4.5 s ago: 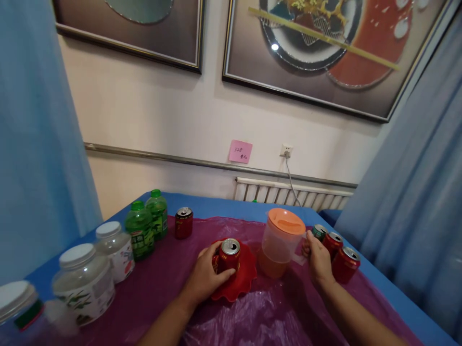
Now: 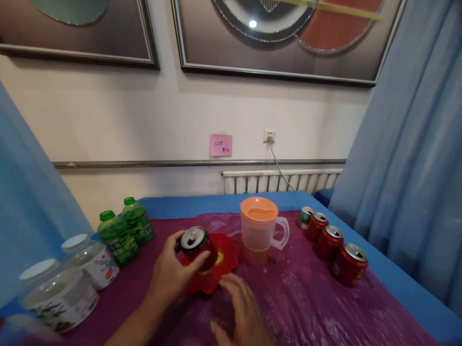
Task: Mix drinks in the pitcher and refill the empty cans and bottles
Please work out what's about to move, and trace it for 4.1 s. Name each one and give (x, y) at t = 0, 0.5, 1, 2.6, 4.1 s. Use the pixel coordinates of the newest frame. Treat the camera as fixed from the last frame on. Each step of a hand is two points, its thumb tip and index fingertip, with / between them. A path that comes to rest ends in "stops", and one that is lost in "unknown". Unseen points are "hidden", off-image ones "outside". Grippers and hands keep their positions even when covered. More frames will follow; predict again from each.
clear pitcher with orange lid: (258, 231) (258, 231) (258, 231) (253, 228) (232, 247)
red can with black rim: (198, 249) (238, 288) (239, 296) (205, 250) (206, 256)
left hand: (204, 251)/(187, 232) (227, 301)/(227, 261) (233, 331)/(237, 267) (209, 260)/(204, 239) (211, 273)/(207, 249)
right hand: (212, 330)/(218, 287) (227, 325)/(241, 278) outside/(230, 284) (274, 194)/(286, 210) (225, 205)/(250, 207)

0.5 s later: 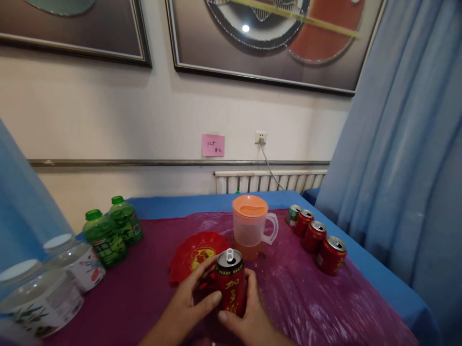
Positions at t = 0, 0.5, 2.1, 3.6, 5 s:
clear pitcher with orange lid: (249, 227) (249, 227) (245, 225) (226, 243) (223, 247)
red can with black rim: (230, 282) (231, 288) (197, 250) (198, 255) (199, 257)
left hand: (220, 294)/(219, 258) (226, 321)/(230, 262) (201, 259)/(197, 238) (203, 271)/(200, 248) (203, 274)/(201, 248)
right hand: (219, 317)/(233, 273) (232, 331)/(223, 278) (265, 192)/(276, 208) (218, 203)/(242, 205) (213, 205)/(238, 208)

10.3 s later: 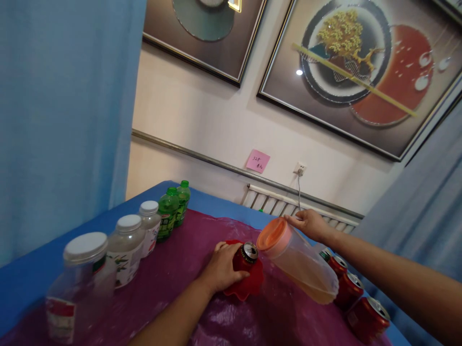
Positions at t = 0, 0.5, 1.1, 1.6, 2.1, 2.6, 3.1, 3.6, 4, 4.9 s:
left hand: (248, 280)/(248, 251) (248, 280)/(248, 250) (248, 279)/(248, 250) (249, 280)/(248, 251) (248, 281)/(248, 249) (249, 280)/(248, 250) (248, 281)/(249, 251) (249, 280)/(249, 252) (249, 281)/(249, 252) (243, 262)/(241, 238)
right hand: (282, 217)/(302, 226) (283, 217)/(302, 227) (283, 217)/(303, 227) (282, 218)/(302, 229) (282, 218)/(302, 228) (282, 219)/(302, 230) (282, 219)/(301, 230) (283, 220)/(304, 231) (284, 221)/(303, 231) (324, 235)/(323, 250)

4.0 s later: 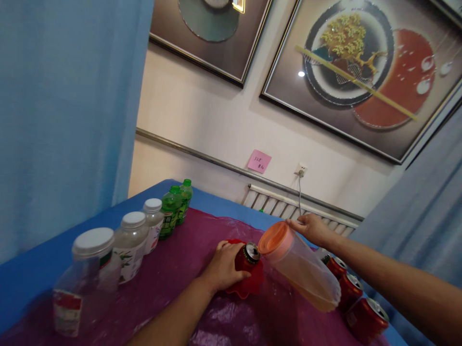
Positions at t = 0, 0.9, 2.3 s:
clear pitcher with orange lid: (300, 265) (293, 254) (298, 261)
red can with black rim: (247, 259) (252, 247) (273, 253)
left hand: (250, 279)/(250, 251) (243, 261)/(242, 237) (247, 266)/(247, 242)
right hand: (286, 221)/(304, 231) (324, 235)/(323, 250) (250, 276)/(260, 251)

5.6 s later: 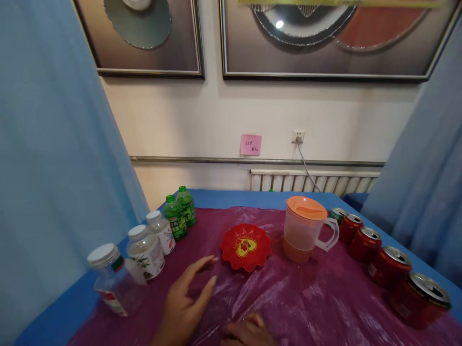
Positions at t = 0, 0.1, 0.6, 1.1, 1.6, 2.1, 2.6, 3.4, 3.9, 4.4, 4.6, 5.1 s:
clear bottle with white cap and red-green label: (118, 282) (118, 282) (177, 253) (219, 232) (252, 216) (246, 227) (246, 229) stops
left hand: (211, 279)/(210, 259) (193, 288)/(189, 266) unknown

